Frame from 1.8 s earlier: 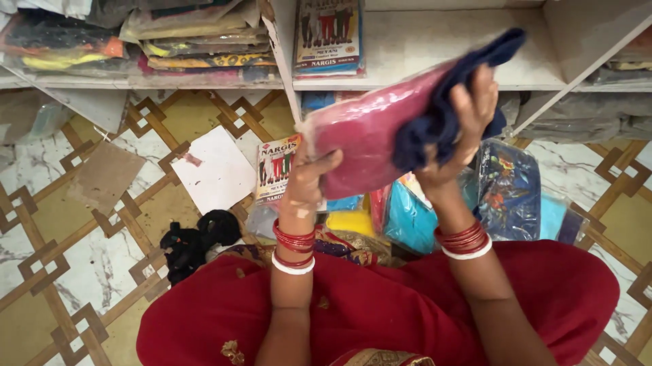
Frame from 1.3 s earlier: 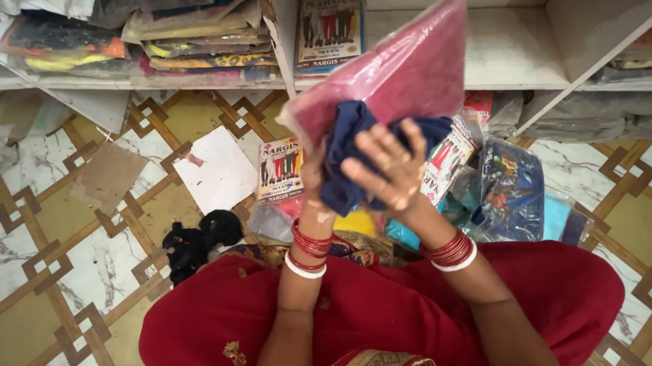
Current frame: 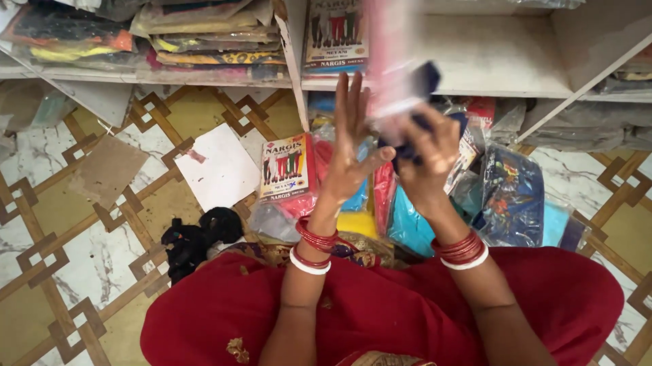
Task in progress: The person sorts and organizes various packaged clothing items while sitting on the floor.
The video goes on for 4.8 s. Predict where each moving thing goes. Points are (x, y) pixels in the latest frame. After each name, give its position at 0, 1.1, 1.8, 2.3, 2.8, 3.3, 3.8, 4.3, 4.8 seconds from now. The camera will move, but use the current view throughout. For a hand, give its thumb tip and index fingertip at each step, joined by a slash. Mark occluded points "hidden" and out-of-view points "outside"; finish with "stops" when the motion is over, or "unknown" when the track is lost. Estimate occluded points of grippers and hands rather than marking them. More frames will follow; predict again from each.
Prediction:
maroon garment in clear plastic bag: (392, 61) (402, 113) (315, 106) (285, 104) (360, 88) (434, 75) (422, 49) (420, 44) (412, 41)
navy blue cloth: (426, 117) (390, 157) (402, 132) (359, 177) (397, 151) (440, 131) (422, 95) (421, 101) (406, 98)
red leggings packet with Nargis Dress card: (286, 166) (286, 166) (286, 166) (286, 166) (286, 166) (286, 166) (296, 157) (290, 154) (310, 151)
left hand: (388, 151)/(356, 93) (359, 142)/(366, 116) (255, 130)/(280, 91) (223, 148)/(227, 116) (351, 110)/(308, 90) (310, 105)/(307, 91) (269, 155)/(256, 161) (275, 156)/(256, 151) (292, 150)/(283, 140)
right hand: (406, 143)/(406, 127) (371, 164)/(361, 153) (409, 125)/(406, 93) (359, 155)/(353, 156) (411, 132)/(401, 120) (464, 111)/(449, 108) (440, 69)/(427, 72) (429, 74)/(429, 80) (414, 73)/(416, 77)

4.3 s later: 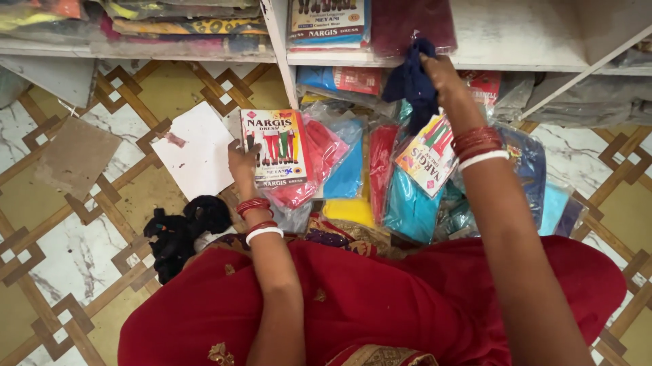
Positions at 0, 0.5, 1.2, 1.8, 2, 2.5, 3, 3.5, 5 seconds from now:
maroon garment in clear plastic bag: (412, 20) (402, 17) (404, 16) (404, 98) (387, 129) (388, 145) (376, 155) (374, 153) (438, 71)
navy blue cloth: (413, 83) (397, 80) (424, 69) (454, 163) (452, 168) (446, 139) (438, 143) (436, 139) (477, 53)
red leggings packet with Nargis Dress card: (273, 146) (294, 144) (295, 151) (277, 157) stops
left hand: (259, 145)/(239, 141) (276, 141)/(266, 129) (289, 127)/(274, 116) (383, 135)/(380, 124) (370, 137)/(365, 128) (365, 130)/(362, 117) (351, 127)/(355, 110) (357, 130)/(355, 127) (415, 96)/(416, 98)
right hand: (421, 54)/(421, 60) (405, 52)/(407, 57) (434, 39)/(436, 43) (446, 146)/(445, 128) (429, 158)/(427, 134) (433, 119)/(433, 95) (422, 124)/(416, 120) (425, 125)/(416, 119) (465, 36)/(456, 39)

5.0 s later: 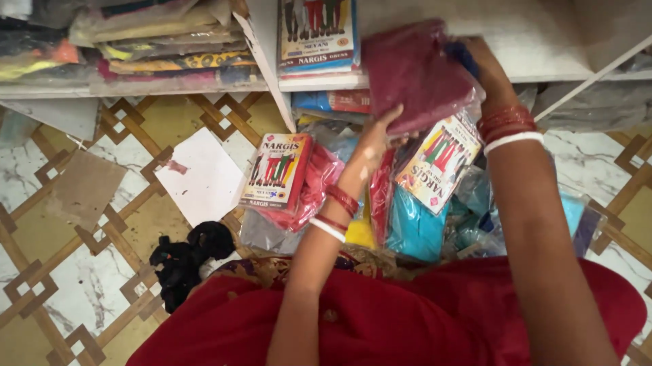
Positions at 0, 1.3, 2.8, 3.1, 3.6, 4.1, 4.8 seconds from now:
maroon garment in clear plastic bag: (420, 79) (388, 50) stops
navy blue cloth: (461, 58) (413, 106) (453, 117) (414, 167) (470, 108) (364, 132) (326, 189)
red leggings packet with Nargis Dress card: (276, 171) (278, 167) (387, 158) (382, 194) (377, 154) (353, 106) (222, 119)
left hand: (400, 104)/(403, 105) (251, 161)/(244, 165) (378, 176)/(382, 152) (390, 188)/(389, 170) (360, 153)/(367, 132) (329, 127)/(350, 117) (139, 122)/(151, 91)
right hand: (448, 42)/(440, 45) (399, 78)/(399, 62) (446, 130)/(462, 91) (404, 171)/(419, 129) (474, 104)/(494, 77) (354, 157)/(339, 135) (341, 186)/(321, 173)

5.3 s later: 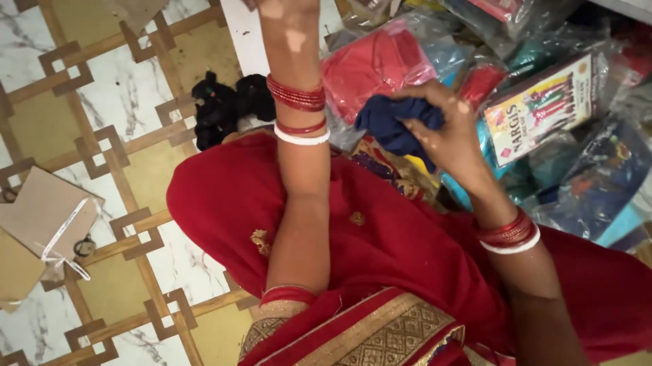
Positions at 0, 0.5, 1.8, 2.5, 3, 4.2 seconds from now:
navy blue cloth: (395, 123) (328, 169) (588, 126) (627, 122) (537, 138) (544, 134)
red leggings packet with Nargis Dress card: (315, 5) (284, 11) (548, 70) (544, 74) (460, 7) (565, 47)
left hand: outside outside (493, 79)/(518, 37) (472, 69)/(496, 27) (374, 19)/outside (468, 73)/(483, 60)
right hand: (406, 119)/(400, 92) (345, 163)/(340, 157) (638, 111)/outside outside (542, 109)/(561, 89) (565, 126)/(584, 126)

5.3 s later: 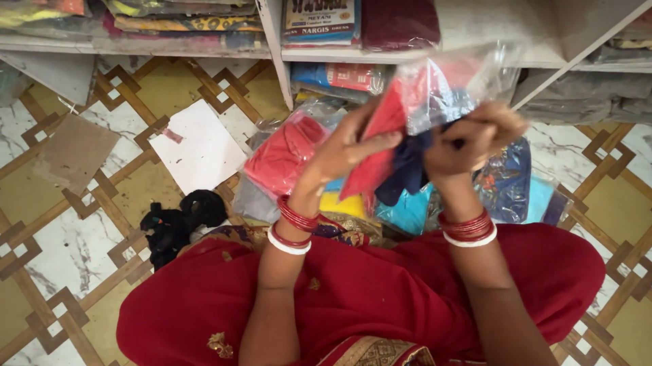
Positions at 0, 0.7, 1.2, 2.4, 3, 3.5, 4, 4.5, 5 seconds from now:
navy blue cloth: (413, 163) (433, 125) (426, 127) (390, 139) (374, 107) (349, 125) (360, 145) (403, 127) (410, 129)
red leggings packet with Nargis Dress card: (418, 112) (399, 94) (387, 102) (317, 62) (315, 54) (323, 56) (289, 68) (370, 47) (374, 56)
left hand: (397, 139)/(400, 94) (360, 97)/(371, 71) (348, 98)/(357, 61) (276, 83)/(295, 57) (320, 100)/(336, 75) (319, 107)/(333, 93) (331, 96)/(272, 78) (353, 107)/(326, 105) (364, 116)/(362, 110)
right hand: (457, 119)/(491, 118) (443, 82)/(466, 51) (424, 89)/(446, 54) (406, 95)/(410, 73) (365, 114)/(375, 73) (350, 155)/(335, 105) (366, 135)/(362, 105) (402, 92)/(407, 89) (407, 98)/(402, 91)

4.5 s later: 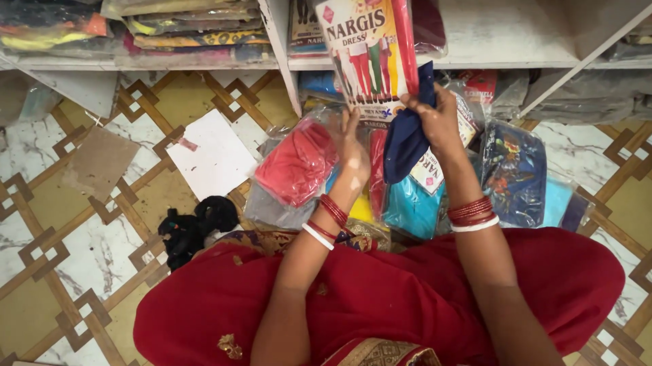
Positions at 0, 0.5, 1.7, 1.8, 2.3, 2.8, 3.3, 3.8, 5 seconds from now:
navy blue cloth: (407, 132) (415, 134) (464, 100) (465, 97) (452, 97) (447, 99) (422, 109) (418, 160) (421, 112)
red leggings packet with Nargis Dress card: (369, 56) (376, 62) (317, 33) stops
pink and coral garment in clear plastic bag: (296, 162) (296, 162) (296, 162) (296, 162) (285, 158) (266, 165) (287, 117) (332, 128) (368, 158)
left hand: (357, 114)/(331, 112) (368, 123)/(367, 117) (339, 32)/(321, 20) (323, 51)/(311, 37) (351, 150)/(330, 125) (310, 126)/(304, 128) (269, 93)/(281, 105) (289, 93)/(302, 95) (356, 109)/(384, 84)
right hand: (405, 98)/(410, 94) (411, 104)/(406, 97) (481, 68)/(487, 55) (487, 63)/(497, 51) (483, 62)/(488, 52) (474, 71)/(475, 65) (433, 79)/(435, 74) (408, 123)/(414, 105) (380, 156)/(435, 113)

